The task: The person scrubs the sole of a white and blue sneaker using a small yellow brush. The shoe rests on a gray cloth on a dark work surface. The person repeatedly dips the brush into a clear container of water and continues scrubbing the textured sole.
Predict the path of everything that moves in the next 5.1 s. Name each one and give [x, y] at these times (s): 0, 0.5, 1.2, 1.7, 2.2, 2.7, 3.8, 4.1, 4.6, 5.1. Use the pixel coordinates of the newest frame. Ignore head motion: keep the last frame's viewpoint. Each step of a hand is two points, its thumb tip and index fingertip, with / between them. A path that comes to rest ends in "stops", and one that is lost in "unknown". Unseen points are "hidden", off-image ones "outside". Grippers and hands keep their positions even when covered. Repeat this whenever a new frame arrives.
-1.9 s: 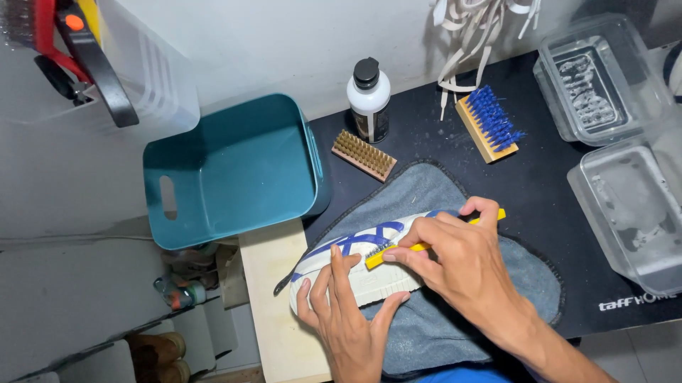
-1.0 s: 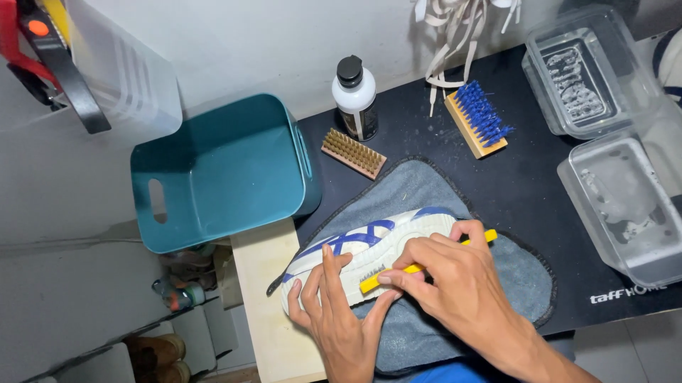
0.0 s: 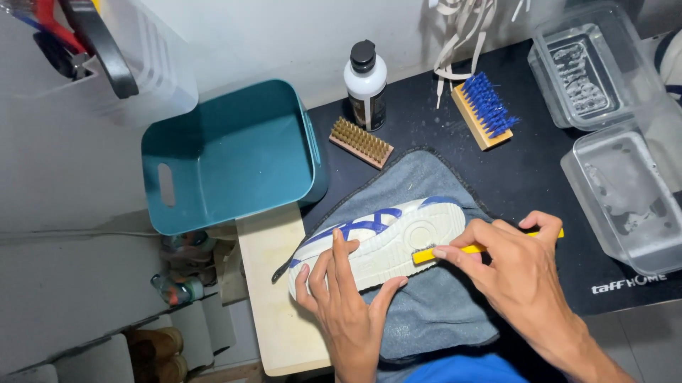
small yellow brush: [487, 245] [481, 248] [474, 242] [424, 269] [430, 248] [441, 253] [453, 280] [427, 260] [420, 248] [416, 252]
right hand: [438, 250]/[455, 256] [434, 253]/[451, 258] [428, 248]/[451, 254] [413, 260]/[422, 273] [418, 241]/[432, 257] [426, 244]/[441, 262] [434, 273]/[453, 287] [409, 251]/[427, 265] [406, 240]/[422, 256] [400, 244]/[416, 261]

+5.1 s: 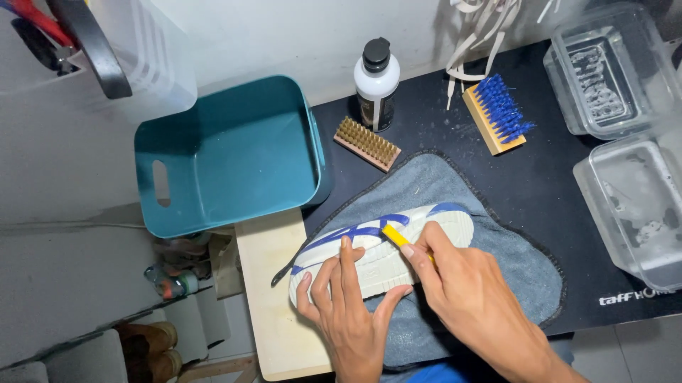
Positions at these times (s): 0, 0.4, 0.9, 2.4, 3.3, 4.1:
small yellow brush: [426, 259] [434, 286] [438, 298] [445, 274] [467, 305] [469, 260]
right hand: [410, 250]/[426, 267] [416, 279]/[430, 291] [411, 289]/[430, 299] [397, 259]/[421, 273] [417, 295]/[437, 303] [427, 241]/[445, 256]

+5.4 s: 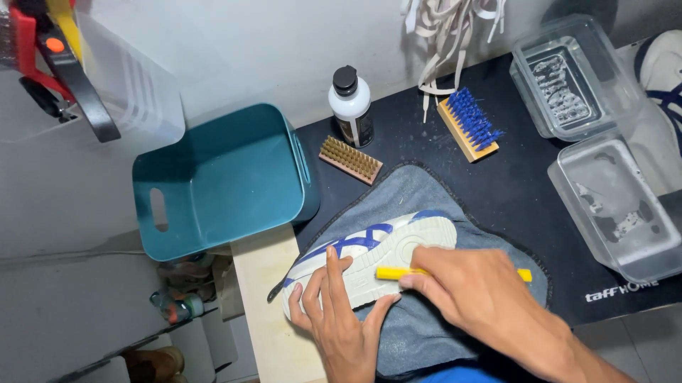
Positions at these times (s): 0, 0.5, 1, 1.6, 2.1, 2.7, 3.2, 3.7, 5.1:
small yellow brush: [453, 274] [454, 239] [432, 284] [435, 282] [445, 257] [437, 283] [417, 287] [425, 279] [481, 229]
right hand: [406, 277]/[429, 282] [409, 231]/[425, 237] [410, 276]/[421, 289] [413, 277]/[425, 289] [429, 248]/[441, 260] [419, 273]/[431, 285] [397, 279]/[410, 285] [402, 266]/[420, 282] [433, 232]/[450, 235]

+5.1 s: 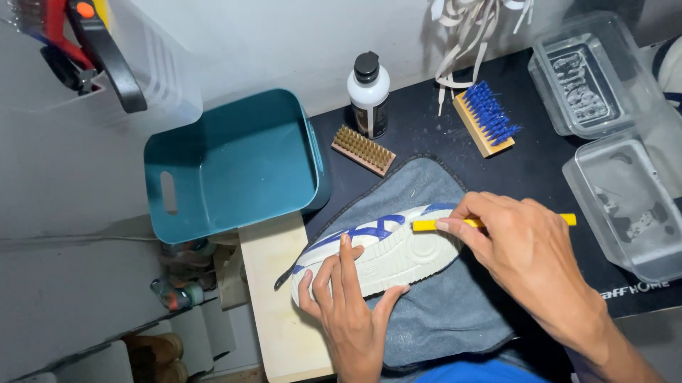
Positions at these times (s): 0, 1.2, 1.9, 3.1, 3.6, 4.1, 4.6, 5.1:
small yellow brush: [493, 222] [461, 299] [452, 275] [433, 267] [460, 279] [464, 301] [452, 304] [446, 300]
white and blue sneaker: [379, 251] [379, 253] [378, 253] [374, 258] stops
left hand: [410, 286]/[343, 242] [410, 285]/[344, 240] [411, 288]/[341, 241] [402, 290]/[342, 244] stops
right hand: [444, 224]/[461, 228] [436, 292]/[456, 304] [410, 260]/[429, 271] [416, 258]/[436, 269] [444, 272]/[467, 290] [445, 296]/[465, 310] [433, 295]/[457, 312] [429, 293]/[452, 307]

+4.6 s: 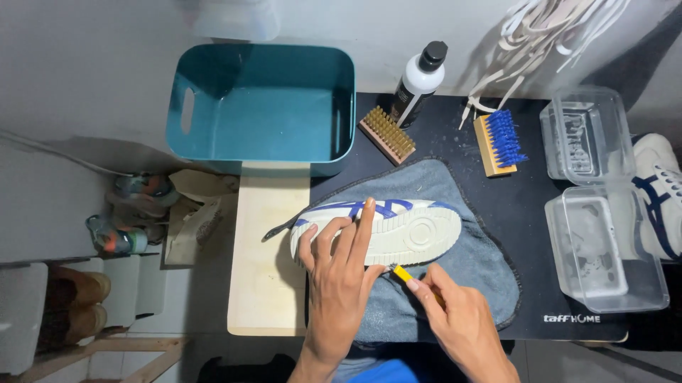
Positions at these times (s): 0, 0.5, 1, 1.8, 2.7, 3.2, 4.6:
small yellow brush: [429, 295] [425, 290] [421, 260] [432, 279] [444, 236] [457, 240] [454, 278]
right hand: [414, 283]/[431, 304] [412, 279]/[427, 298] [405, 248]/[421, 268] [416, 271]/[436, 287] [433, 225]/[446, 242] [445, 229]/[456, 248] [441, 269]/[461, 289]

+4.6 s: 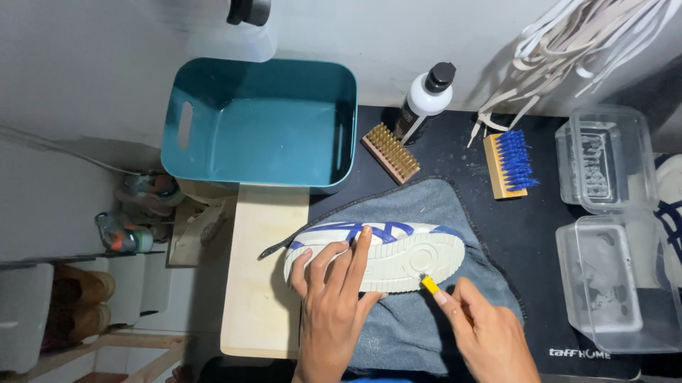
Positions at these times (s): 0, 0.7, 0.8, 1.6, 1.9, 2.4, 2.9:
small yellow brush: [454, 306] [454, 308] [460, 295] [487, 274] [432, 262] [437, 303] [420, 307]
right hand: [441, 296]/[461, 319] [436, 299]/[462, 320] [445, 285]/[465, 308] [469, 264]/[486, 289] [428, 252]/[437, 272] [422, 296]/[444, 315] [405, 301]/[419, 314]

